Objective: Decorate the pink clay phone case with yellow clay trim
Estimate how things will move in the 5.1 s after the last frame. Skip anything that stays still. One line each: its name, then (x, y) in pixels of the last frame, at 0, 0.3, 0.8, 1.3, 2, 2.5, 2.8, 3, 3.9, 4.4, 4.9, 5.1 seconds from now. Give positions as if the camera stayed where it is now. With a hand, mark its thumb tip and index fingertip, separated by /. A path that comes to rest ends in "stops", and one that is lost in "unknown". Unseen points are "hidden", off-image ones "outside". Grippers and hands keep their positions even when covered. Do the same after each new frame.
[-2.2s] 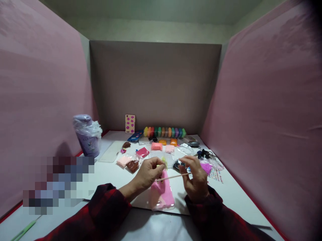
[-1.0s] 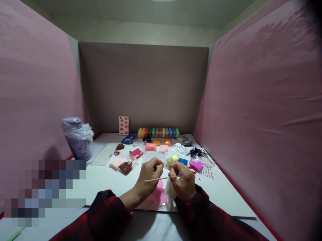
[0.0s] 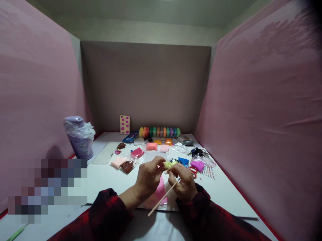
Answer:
thin wooden skewer: (166, 195) (168, 194) (171, 204) (171, 207) (167, 209) (168, 179) (170, 180) (173, 176) (169, 185) (167, 193) stops
bag of yellow clay: (169, 164) (170, 164) (169, 166) (169, 166) (167, 172) (166, 175) (168, 168) (169, 167) (169, 168) (167, 172) stops
left hand: (164, 166)/(167, 166) (163, 168)/(170, 169) (165, 169)/(165, 170) (168, 170)/(164, 168) (168, 170)/(163, 171) (165, 164)/(161, 167) (157, 157)/(159, 162) (161, 163)/(159, 165) (159, 164)/(157, 164) (159, 166)/(156, 169) (160, 165)/(158, 166) (160, 165)/(158, 166)
right hand: (172, 172)/(168, 175) (172, 171)/(168, 175) (171, 177)/(168, 181) (170, 179)/(167, 182) (169, 183)/(164, 184) (169, 172)/(169, 166) (165, 172)/(169, 172) (166, 170)/(170, 170) (166, 171)/(170, 171) (165, 175)/(168, 174) stops

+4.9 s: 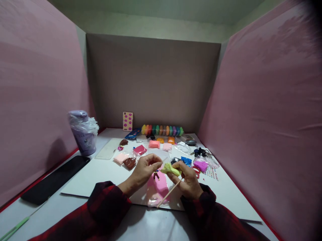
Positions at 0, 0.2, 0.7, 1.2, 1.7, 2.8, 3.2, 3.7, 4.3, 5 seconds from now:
thin wooden skewer: (171, 191) (171, 191) (170, 196) (170, 197) (169, 200) (174, 191) (173, 162) (182, 154) (165, 191) (226, 172)
bag of yellow clay: (171, 170) (171, 170) (170, 172) (169, 173) (168, 175) (172, 168) (180, 160) (183, 159) stops
left hand: (164, 163)/(161, 164) (164, 163)/(162, 163) (164, 164)/(160, 166) (164, 163)/(163, 164) (163, 164)/(161, 168) (161, 160)/(160, 165) (148, 155)/(148, 156) (144, 159)/(145, 159) (150, 163)/(148, 160) (158, 163)/(153, 166)
right hand: (169, 172)/(172, 172) (169, 173)/(172, 172) (168, 175)/(171, 175) (168, 175)/(171, 176) (168, 178)/(171, 178) (171, 171)/(173, 171) (178, 160)/(181, 160) (186, 157)/(187, 155) (171, 173)/(167, 168) (195, 160)/(184, 163)

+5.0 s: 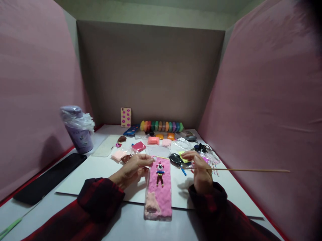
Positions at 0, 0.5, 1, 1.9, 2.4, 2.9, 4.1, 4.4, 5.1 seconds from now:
thin wooden skewer: (229, 169) (223, 187) (224, 185) (222, 186) (222, 187) stops
right hand: (195, 157)/(184, 160) (198, 167)/(180, 170) (198, 165)/(181, 170) (196, 167)/(180, 172) (197, 168)/(181, 173) (197, 168)/(181, 173) (196, 168)/(182, 174) stops

